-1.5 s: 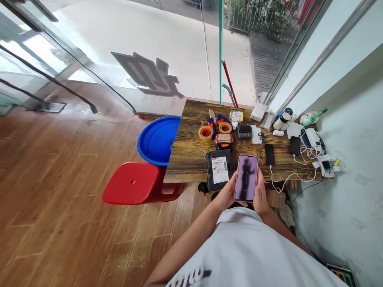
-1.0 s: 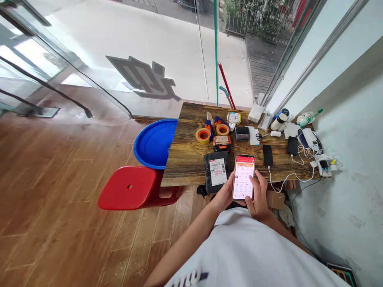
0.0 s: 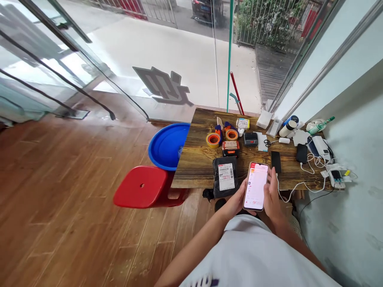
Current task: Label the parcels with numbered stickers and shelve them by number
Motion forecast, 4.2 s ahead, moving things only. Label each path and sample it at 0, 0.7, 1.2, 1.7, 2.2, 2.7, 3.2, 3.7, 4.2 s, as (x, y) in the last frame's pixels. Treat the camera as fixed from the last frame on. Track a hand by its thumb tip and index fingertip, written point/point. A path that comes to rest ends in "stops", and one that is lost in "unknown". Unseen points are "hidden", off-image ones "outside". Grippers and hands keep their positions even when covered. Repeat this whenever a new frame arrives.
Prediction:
left hand: (246, 184)/(255, 174) (248, 203)/(253, 175) (250, 202)/(253, 174) (247, 202)/(254, 177) (247, 202)/(253, 175) (247, 200)/(252, 173) (248, 206)/(253, 174) (246, 206)/(253, 175) (245, 204)/(251, 173)
right hand: (265, 185)/(267, 169) (259, 194)/(257, 180) (257, 198)/(257, 181) (253, 200)/(256, 181) (252, 198)/(255, 181) (254, 194)/(257, 179) (256, 193)/(257, 180) (272, 183)/(265, 171) (262, 202)/(262, 180)

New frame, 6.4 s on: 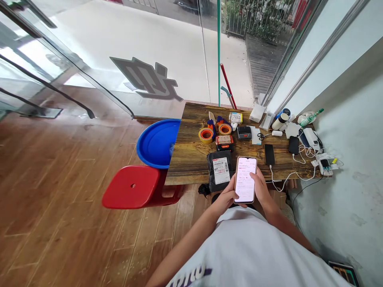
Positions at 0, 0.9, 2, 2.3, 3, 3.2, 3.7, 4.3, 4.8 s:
left hand: (237, 200)/(241, 169) (233, 203)/(241, 169) (233, 200)/(239, 168) (233, 200)/(240, 169) (234, 201)/(238, 167) (232, 199)/(238, 167) (231, 197)/(234, 166) (232, 197)/(236, 165) (231, 192)/(235, 162)
right hand: (249, 172)/(246, 168) (250, 177)/(245, 169) (248, 195)/(248, 176) (250, 200)/(246, 185) (255, 178)/(260, 159) (248, 176)/(243, 168) (241, 182)/(239, 170) (253, 183)/(257, 160) (242, 184)/(240, 170)

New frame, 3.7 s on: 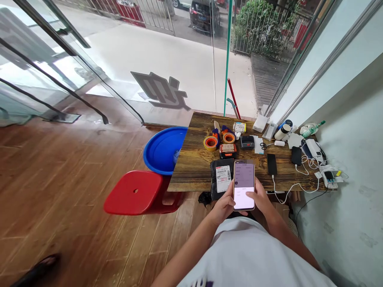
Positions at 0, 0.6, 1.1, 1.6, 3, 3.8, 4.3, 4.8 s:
right hand: (244, 190)/(243, 178) (256, 191)/(260, 169) (245, 192)/(244, 178) (246, 188)/(245, 177) (252, 180)/(248, 181) (252, 183)/(248, 183) (255, 182)/(250, 185) (258, 182)/(254, 188)

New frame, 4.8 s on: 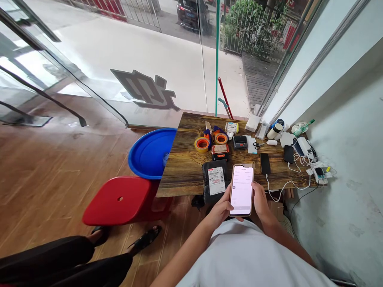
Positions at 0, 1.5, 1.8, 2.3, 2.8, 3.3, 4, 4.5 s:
right hand: (250, 183)/(247, 189) (244, 188)/(240, 184) (244, 189)/(240, 182) (243, 188)/(239, 179) (242, 196)/(240, 179) (247, 179)/(232, 183) (243, 196)/(241, 180) (244, 205)/(242, 180)

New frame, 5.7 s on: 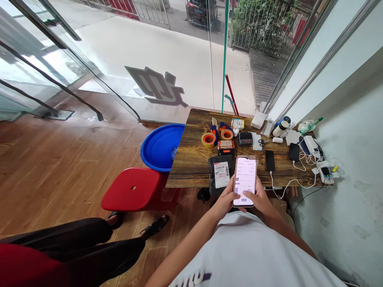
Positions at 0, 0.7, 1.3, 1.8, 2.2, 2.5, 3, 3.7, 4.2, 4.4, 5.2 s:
left hand: (240, 198)/(240, 170) (240, 187)/(242, 171) (239, 193)/(242, 171) (238, 197)/(243, 173) (237, 197)/(243, 173) (237, 196)/(243, 173) (234, 193)/(240, 171) (236, 193)/(239, 169) (238, 194)/(238, 171) (234, 190)/(237, 168) (232, 185)/(235, 165)
right hand: (243, 192)/(245, 174) (248, 195)/(246, 175) (251, 192)/(247, 176) (244, 201)/(246, 179) (242, 203)/(246, 178) (243, 202)/(246, 177) (242, 199)/(244, 175) (241, 184)/(244, 172) (237, 175)/(243, 169) (243, 180)/(241, 170) (240, 193)/(242, 169)

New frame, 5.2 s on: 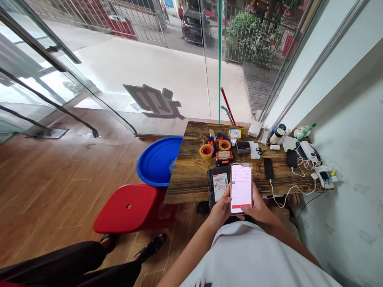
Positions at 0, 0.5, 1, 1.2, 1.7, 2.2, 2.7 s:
smartphone with lit screen: (241, 188) (240, 186) (242, 185) (243, 185) (244, 183) (270, 183) (280, 174)
black parcel with white shipping label: (220, 187) (220, 187) (220, 187) (220, 187) (220, 187) (220, 187) (189, 173)
left hand: (232, 199)/(234, 177) (232, 195)/(234, 175) (234, 194)/(236, 173) (236, 195)/(239, 174) (237, 193)/(241, 174) (235, 190)/(228, 174) (198, 178)/(182, 171)
right hand: (240, 208)/(241, 181) (241, 205)/(240, 179) (247, 192)/(241, 168) (244, 186)/(239, 164) (241, 184)/(247, 162) (263, 180)/(270, 181) (276, 176)/(284, 171)

